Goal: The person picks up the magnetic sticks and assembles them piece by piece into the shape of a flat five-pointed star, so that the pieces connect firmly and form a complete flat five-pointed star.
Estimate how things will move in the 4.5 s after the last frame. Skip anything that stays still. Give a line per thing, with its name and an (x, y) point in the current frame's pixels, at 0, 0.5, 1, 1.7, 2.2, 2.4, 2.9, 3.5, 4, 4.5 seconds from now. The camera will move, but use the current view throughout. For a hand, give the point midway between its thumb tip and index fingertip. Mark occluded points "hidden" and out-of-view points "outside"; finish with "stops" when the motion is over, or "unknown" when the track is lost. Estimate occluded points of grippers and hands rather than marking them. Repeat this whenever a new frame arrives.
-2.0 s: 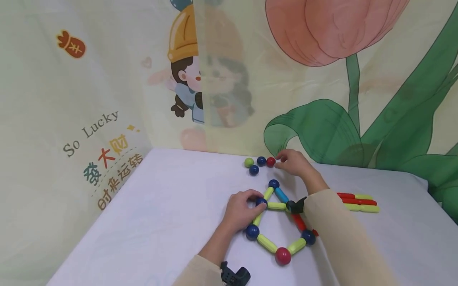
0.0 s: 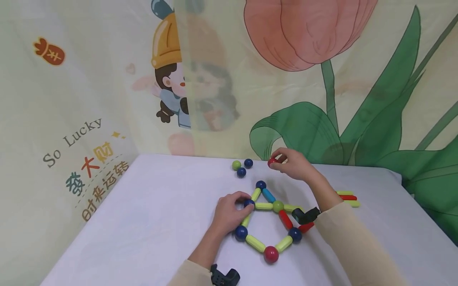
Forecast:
red magnetic ball: (272, 162) (285, 173) (303, 191) (318, 218) (314, 215) (311, 212) (308, 210) (308, 213) (302, 204) (293, 198)
left hand: (251, 202) (251, 202) (251, 202) (251, 202) (251, 203) (251, 203) (251, 202) (251, 203) (247, 201) (242, 200)
right hand: (270, 164) (283, 175) (301, 192) (315, 219) (312, 217) (309, 214) (304, 213) (304, 212) (291, 225) (294, 222)

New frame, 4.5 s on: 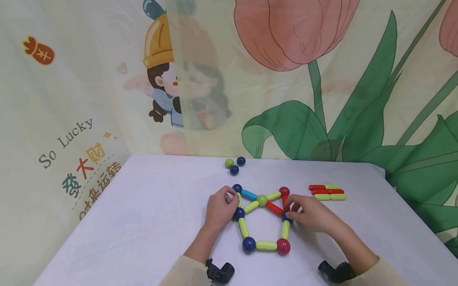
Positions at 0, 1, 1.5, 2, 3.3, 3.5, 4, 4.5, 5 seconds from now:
red magnetic ball: (284, 192) (260, 184) stops
lime green magnetic stick: (323, 197) (323, 197) (322, 197) (322, 197) (306, 200) (299, 201) (288, 204) stops
right hand: (285, 215) (275, 203) (288, 197) (322, 201) (303, 206) (298, 207) (287, 209) (292, 209) (306, 212)

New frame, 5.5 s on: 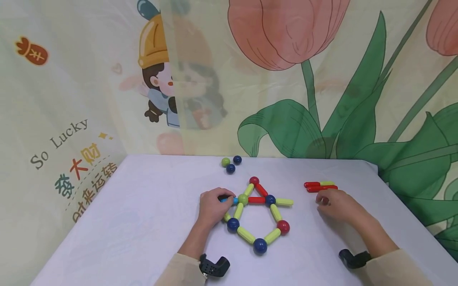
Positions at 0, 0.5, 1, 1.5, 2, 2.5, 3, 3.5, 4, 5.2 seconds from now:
lime green magnetic stick: (331, 193) (329, 193) (331, 194) (327, 202) (312, 206) (303, 211) (294, 215) (292, 217) (290, 216) hidden
right hand: (317, 208) (329, 203) (334, 198) (326, 206) (310, 211) (299, 215) (291, 220) (290, 222) (291, 217) (247, 172)

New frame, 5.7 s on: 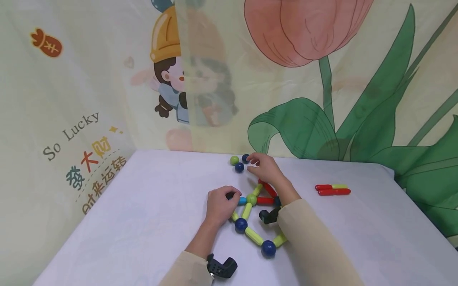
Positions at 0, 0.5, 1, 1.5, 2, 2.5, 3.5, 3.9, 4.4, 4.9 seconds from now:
dark blue magnetic ball: (239, 168) (239, 167) (239, 167) (242, 167) (247, 166) (250, 163) (273, 174) (282, 181) (294, 190) (308, 197)
right hand: (246, 164) (241, 164) (241, 166) (244, 167) (248, 167) (252, 165) (276, 176) (284, 183) (296, 192) (310, 201)

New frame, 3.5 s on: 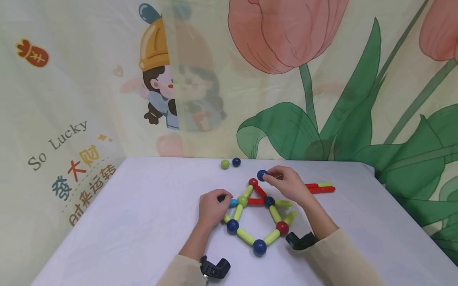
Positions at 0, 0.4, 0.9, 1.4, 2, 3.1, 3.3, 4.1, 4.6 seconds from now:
red magnetic ball: (253, 183) (253, 183) (253, 183) (253, 183) (253, 183) (253, 183) (253, 183) (236, 188) (225, 192)
lime green magnetic stick: (283, 203) (283, 204) (283, 204) (284, 204) (284, 203) (283, 205) (284, 205) (272, 194) (261, 191)
lime green magnetic stick: (290, 218) (290, 218) (290, 217) (289, 217) (289, 217) (290, 217) (290, 217) (284, 201) (273, 196)
dark blue magnetic ball: (262, 175) (271, 181) (282, 190) (296, 196) (297, 204) (296, 207) (296, 207) (284, 190) (269, 185)
right hand: (265, 177) (273, 183) (284, 192) (298, 199) (299, 206) (298, 210) (296, 209) (285, 204) (271, 200)

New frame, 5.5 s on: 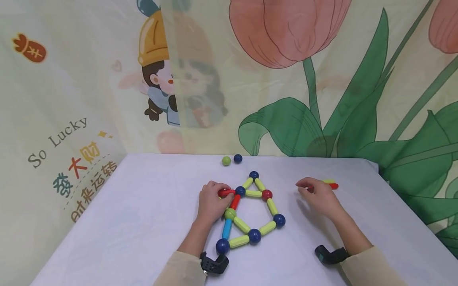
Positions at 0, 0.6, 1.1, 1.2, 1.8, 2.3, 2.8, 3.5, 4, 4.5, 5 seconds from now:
red magnetic stick: (316, 188) (315, 188) (315, 192) (314, 192) (303, 190) (288, 191) (282, 192) stops
right hand: (296, 189) (316, 192) (316, 197) (315, 197) (301, 195) (286, 196) (279, 197) (286, 198) (298, 200) (305, 201) (317, 200)

